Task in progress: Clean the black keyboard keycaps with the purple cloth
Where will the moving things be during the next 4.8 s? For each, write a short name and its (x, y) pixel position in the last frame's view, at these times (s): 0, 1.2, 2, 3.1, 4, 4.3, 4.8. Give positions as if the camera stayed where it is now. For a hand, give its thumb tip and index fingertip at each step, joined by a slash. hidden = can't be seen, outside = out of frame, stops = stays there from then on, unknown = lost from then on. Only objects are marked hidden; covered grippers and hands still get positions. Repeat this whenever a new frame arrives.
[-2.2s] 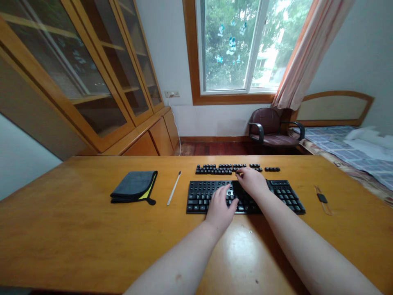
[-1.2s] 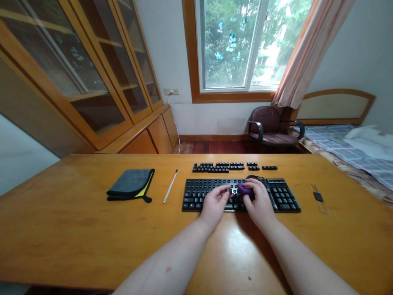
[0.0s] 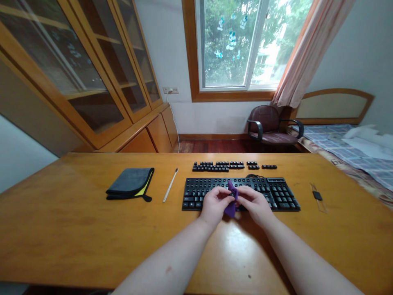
purple cloth: (232, 202) (235, 197) (232, 199) (233, 200) (235, 198) (234, 208) (236, 209)
left hand: (234, 198)/(230, 195) (230, 192)/(228, 184) (232, 195)/(233, 194) (234, 196)/(234, 191) (230, 195)/(229, 188) (232, 201)/(235, 196) (233, 201)/(234, 196)
right hand: (237, 197)/(234, 193) (242, 191)/(240, 190) (236, 199)/(234, 196) (236, 197)/(234, 194) (244, 192)/(238, 189) (232, 200)/(233, 193) (237, 193)/(237, 194)

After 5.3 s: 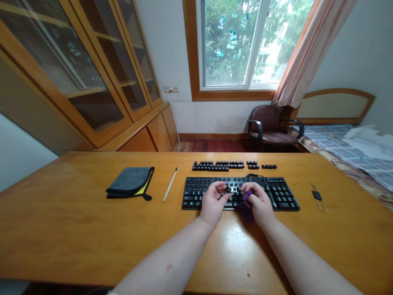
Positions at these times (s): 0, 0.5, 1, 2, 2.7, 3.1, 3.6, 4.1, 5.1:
purple cloth: (239, 204) (243, 199) (243, 198) hidden hidden hidden hidden (243, 195) (247, 187)
black keycap: (227, 170) (227, 170) (227, 170) (227, 170) (227, 170) (227, 170) (226, 169) (233, 192) (231, 193)
left hand: (230, 194)/(225, 185) (233, 201)/(231, 191) (232, 201)/(231, 187) (235, 204)/(228, 187) (234, 204)/(228, 187) (235, 205)/(228, 187) (235, 205)/(229, 188) (232, 197)/(236, 186) (232, 199)/(232, 191)

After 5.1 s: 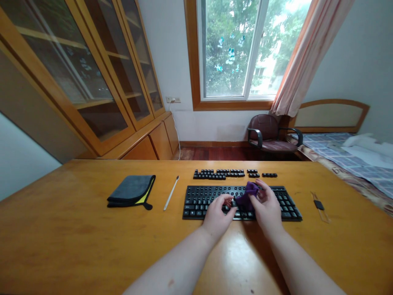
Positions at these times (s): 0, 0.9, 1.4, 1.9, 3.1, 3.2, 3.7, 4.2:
purple cloth: (248, 196) (232, 208) (235, 212) (235, 206) (234, 207) (232, 208) (234, 210) (237, 205)
left hand: (233, 209)/(233, 201) (229, 203)/(230, 196) (233, 204)/(233, 199) (230, 205)/(229, 195) (230, 199)/(229, 195) (230, 200)/(230, 197) (232, 202)/(233, 198) (233, 204)/(230, 197)
right hand: (252, 194)/(253, 184) (234, 205)/(232, 197) (236, 202)/(234, 201) (239, 198)/(236, 196) (238, 201)/(235, 193) (235, 205)/(233, 195) (236, 205)/(236, 205) (242, 200)/(237, 196)

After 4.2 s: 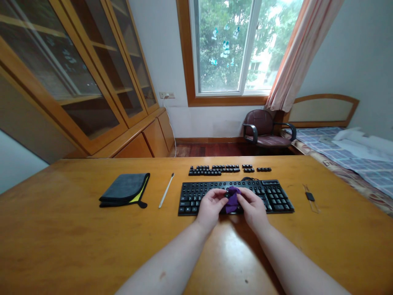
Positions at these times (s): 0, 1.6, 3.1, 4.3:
left hand: (228, 199)/(225, 192) (220, 192)/(219, 185) (228, 204)/(222, 188) (226, 204)/(221, 190)

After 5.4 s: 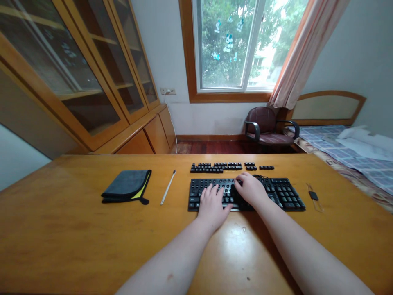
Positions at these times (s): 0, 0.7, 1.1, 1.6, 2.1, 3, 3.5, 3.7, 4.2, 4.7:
purple cloth: hidden hidden hidden (241, 201) (241, 194) (242, 192) (237, 203) (231, 202) (228, 205) (231, 206)
black keycap: (222, 171) (221, 171) (222, 172) (230, 193) (227, 192) stops
left hand: (231, 205)/(224, 188) (232, 205)/(224, 189) (227, 195)/(222, 183) (230, 195)/(231, 192) (226, 191)/(226, 188) (229, 193)/(230, 189) (228, 192)/(226, 185) (229, 193)/(226, 187) (229, 195)/(226, 191) (228, 195)/(229, 192)
right hand: (235, 180)/(234, 182) (222, 172)/(221, 172) (224, 173)/(223, 173) (233, 198)/(231, 198) (243, 194)/(236, 190) (234, 192)/(237, 184) (238, 187)/(237, 189) (239, 190)/(232, 189) (231, 199)/(227, 192) (234, 195)/(233, 196)

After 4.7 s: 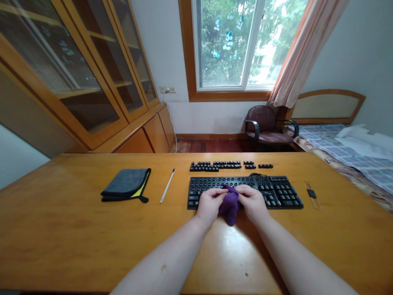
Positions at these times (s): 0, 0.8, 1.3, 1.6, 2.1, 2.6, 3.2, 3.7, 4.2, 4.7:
left hand: (227, 194)/(228, 191) (225, 191)/(224, 182) (229, 193)/(226, 185) (229, 193)/(227, 188) (230, 194)/(228, 191) (228, 193)/(227, 188) (228, 193)/(223, 185) (228, 193)/(222, 186) (226, 198)/(229, 195) (229, 199)/(231, 192)
right hand: (234, 193)/(232, 194) (234, 190)/(232, 189) (233, 190)/(229, 188) (234, 191)/(227, 187) (230, 196)/(228, 193) (234, 192)/(232, 193) (238, 186)/(234, 184) (238, 187)/(232, 184) (230, 198)/(230, 196) (232, 193)/(234, 195)

